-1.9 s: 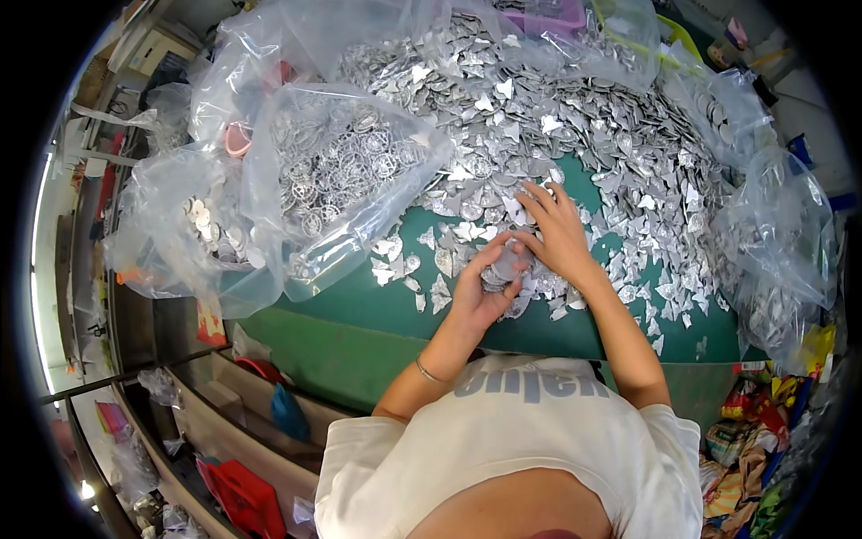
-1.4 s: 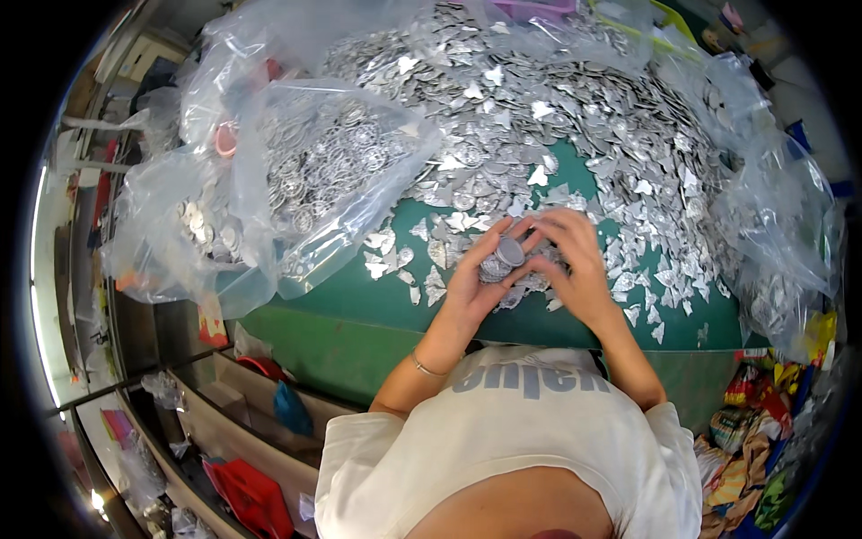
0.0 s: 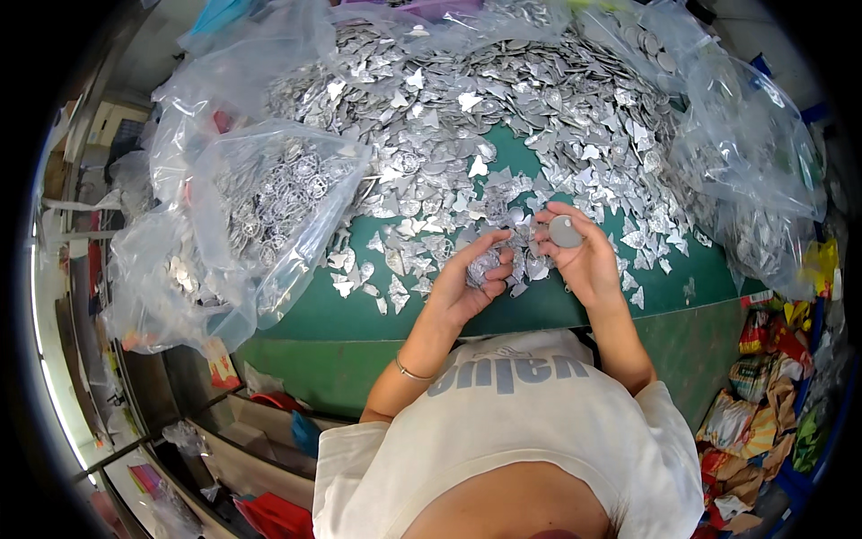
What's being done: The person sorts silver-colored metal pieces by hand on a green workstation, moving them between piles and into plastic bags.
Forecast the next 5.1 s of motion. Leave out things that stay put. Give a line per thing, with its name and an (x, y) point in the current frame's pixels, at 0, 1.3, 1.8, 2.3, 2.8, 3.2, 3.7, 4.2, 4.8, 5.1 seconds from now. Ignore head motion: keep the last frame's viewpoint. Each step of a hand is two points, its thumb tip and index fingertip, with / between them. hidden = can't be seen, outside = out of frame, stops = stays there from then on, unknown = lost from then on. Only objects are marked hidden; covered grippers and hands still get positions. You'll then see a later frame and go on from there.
handful of small silver discs: (483, 267) (203, 305) hidden hidden hidden hidden hidden hidden hidden hidden
large silver disc: (566, 232) (548, 264) (549, 270) (540, 261) (704, 274) (644, 267) (559, 260) hidden hidden hidden
left hand: (481, 236)/(507, 237) (183, 315)/(183, 305) (146, 289)/(157, 269) (308, 303)/(315, 266) (395, 248)/(404, 225) (528, 273)/(542, 249) (553, 251)/(568, 241) (526, 229)/(543, 216) (573, 173)/(577, 140) (562, 178)/(573, 150)
right hand: (575, 219)/(554, 208) (537, 224)/(540, 256) (541, 232)/(543, 262) (547, 236)/(528, 231) (721, 252)/(711, 264) (603, 238)/(589, 248) (566, 259)/(558, 233) (636, 94)/(628, 84) (577, 196)/(596, 157) (583, 190)/(604, 153)

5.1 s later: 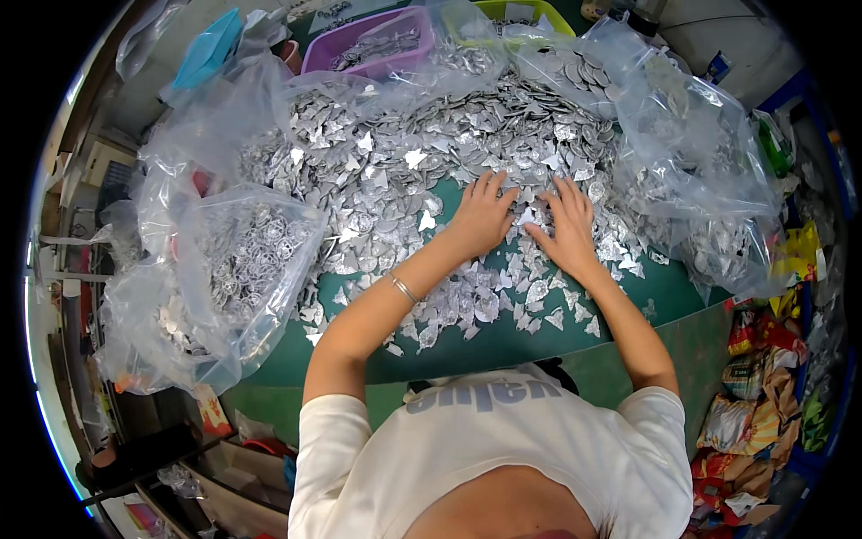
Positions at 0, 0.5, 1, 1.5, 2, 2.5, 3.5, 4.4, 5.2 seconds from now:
left hand: (508, 218)/(516, 190) (508, 230)/(509, 200) (478, 278)/(487, 260) (492, 256)/(497, 226) (482, 311)/(495, 291) (479, 267)/(489, 254) (487, 205)/(482, 199) (523, 260)/(530, 236) (456, 215)/(454, 201)
right hand: (528, 228)/(545, 188) (526, 219)/(543, 184) (487, 275)/(496, 232) (499, 250)/(505, 211) (522, 256)/(519, 235) (528, 225)/(517, 207) (573, 210)/(569, 206) (542, 216)/(534, 227) (498, 231)/(484, 223)

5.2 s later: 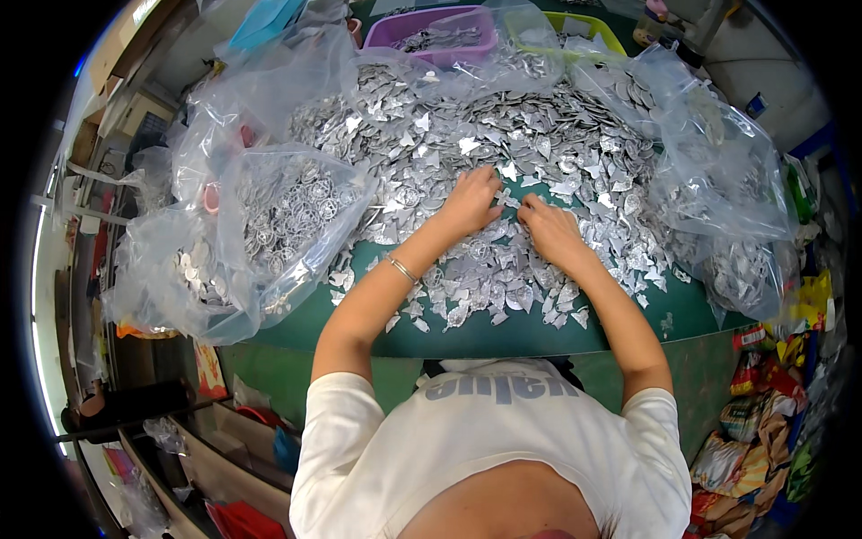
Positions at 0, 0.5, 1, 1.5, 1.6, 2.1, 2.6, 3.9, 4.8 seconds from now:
silver cross-shaped piece: (506, 199) (494, 220) (496, 243) (494, 244) (491, 243) (485, 245) (479, 257) hidden hidden
bunch of slender silver pieces: (570, 228) (566, 219) (542, 242) (550, 251) (551, 252) (550, 255) (533, 263) (659, 253) hidden
left hand: (498, 206)/(498, 192) (479, 215)/(485, 216) (484, 229)/(493, 232) (479, 238)/(487, 232) (478, 237)/(485, 233) (475, 243)/(483, 239) (469, 256)/(473, 249) (507, 268)/(513, 248) (503, 283)/(512, 265)
right hand: (535, 227)/(524, 217) (547, 212)/(544, 216) (528, 232)/(521, 237) (525, 248)/(525, 244) (525, 251)/(525, 246) (531, 249)/(531, 245) (514, 264)/(516, 256) (644, 243)/(641, 240) (600, 252)/(604, 243)

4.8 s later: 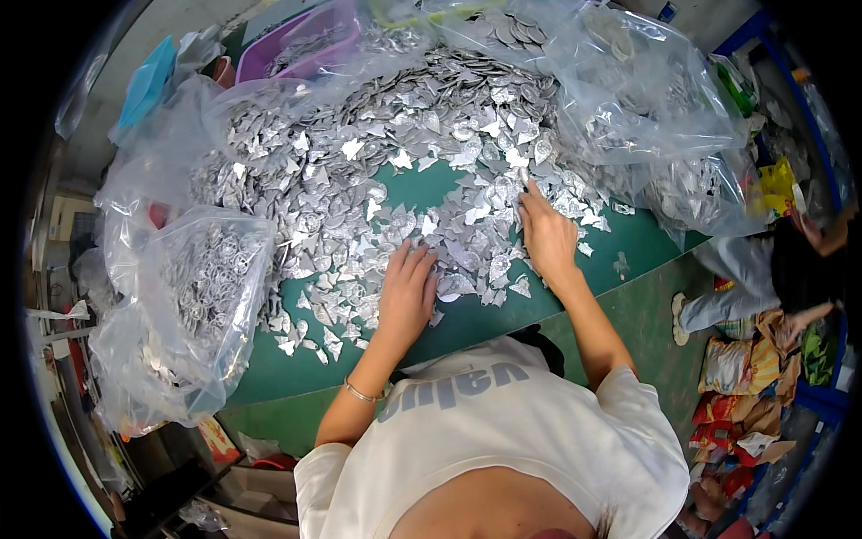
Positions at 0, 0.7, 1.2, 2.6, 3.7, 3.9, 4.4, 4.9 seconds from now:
bunch of slender silver pieces: hidden hidden hidden (524, 254) (444, 186) (321, 108) hidden hidden
left hand: (430, 277)/(433, 256) (428, 283)/(435, 262) (404, 297)/(416, 278) (442, 270)/(440, 253) (413, 276)/(410, 258) (415, 277)/(412, 258) (397, 276)/(389, 251) (404, 300)/(403, 281)
right hand: (525, 211)/(527, 201) (492, 232)/(476, 218) (460, 293)/(446, 286) (504, 248)/(491, 245) (431, 151)/(416, 167) (310, 78)/(308, 87) (400, 127)/(390, 125) (469, 300)/(453, 265)

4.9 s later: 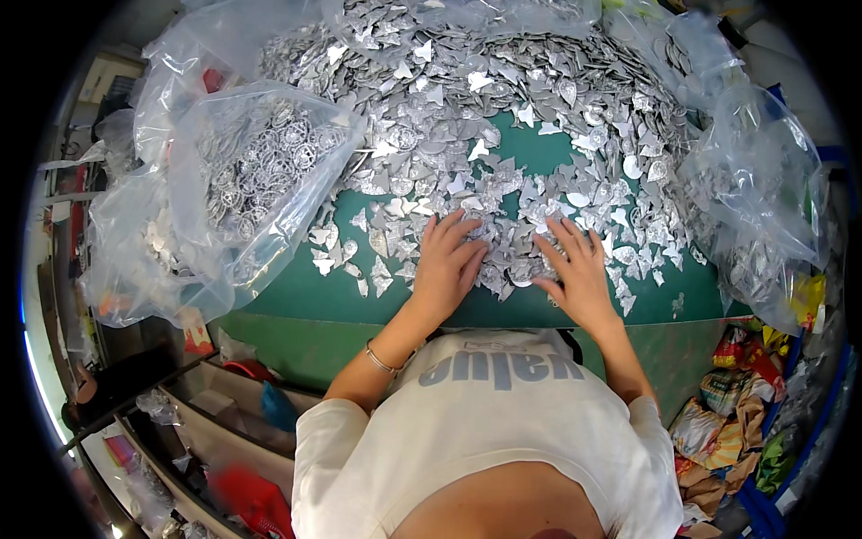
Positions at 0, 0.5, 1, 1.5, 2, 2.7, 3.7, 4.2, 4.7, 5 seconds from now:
silver loop-shaped piece: hidden hidden (676, 247) (806, 171) hidden hidden hidden hidden hidden hidden
handful of silver metal pieces: hidden hidden hidden hidden hidden (602, 227) (661, 223) (633, 223) (618, 196) (629, 195)
left hand: (475, 257)/(485, 237) (500, 220)/(508, 210) (481, 247)/(494, 235) (481, 241)/(487, 233) (482, 224)/(482, 216) (445, 236)/(461, 215) (513, 282)/(532, 258) (507, 262)/(521, 243) (501, 238)/(508, 228) (492, 225)/(495, 208)
right hand: (539, 281)/(539, 241) (550, 257)/(556, 223) (670, 254)/(662, 235) (801, 175)/(799, 169) (764, 260)/(793, 264) (600, 232)/(605, 218) (661, 226)/(656, 210) (624, 226)/(620, 211) (616, 199)/(616, 181) (624, 197)/(629, 183)

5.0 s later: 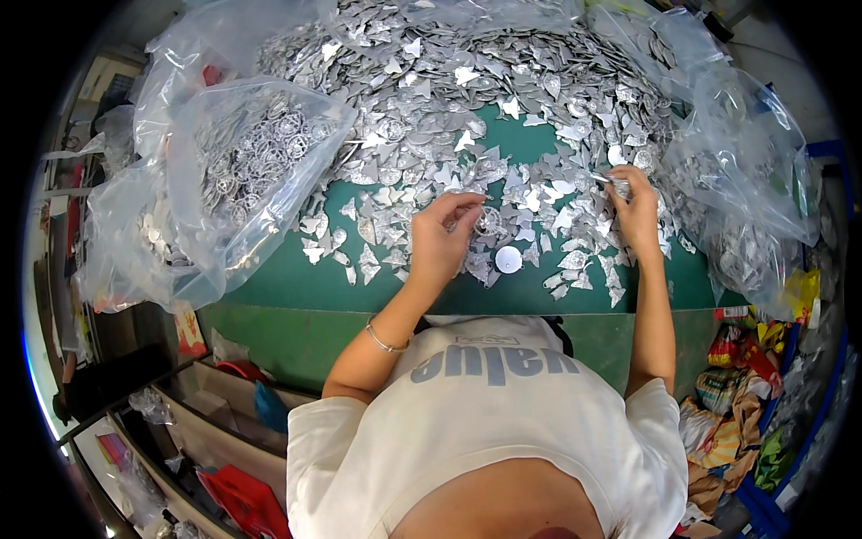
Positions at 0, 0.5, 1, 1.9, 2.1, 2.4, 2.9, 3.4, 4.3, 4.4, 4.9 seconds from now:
silver openwork ring charms: (488, 220) (454, 247) (452, 236) (448, 215) (452, 214) (432, 231) hidden hidden hidden hidden hidden
handful of silver metal pieces: (614, 185) (595, 209) (521, 198) (551, 203) (552, 203) (543, 221) (527, 219) (520, 235) (497, 252) (531, 239) (524, 253)
left hand: (478, 212)/(480, 195) (444, 228)/(463, 221) (455, 209)/(451, 185) (432, 205)/(446, 203) (434, 206)/(448, 204) (425, 206)/(439, 210) (214, 157)/(203, 144) (444, 236)/(445, 211) (438, 255)/(434, 237) (454, 277)/(450, 254) (432, 256)/(427, 245)
right hand: (610, 187)/(614, 173) (606, 206)/(595, 201) (500, 195)/(504, 188) (529, 195)/(527, 205) (529, 196)/(527, 205) (536, 194)/(533, 198) (530, 187)/(523, 194) (527, 206)/(507, 207) (480, 258)/(495, 250) (504, 242)/(513, 243) (507, 238)/(497, 231)

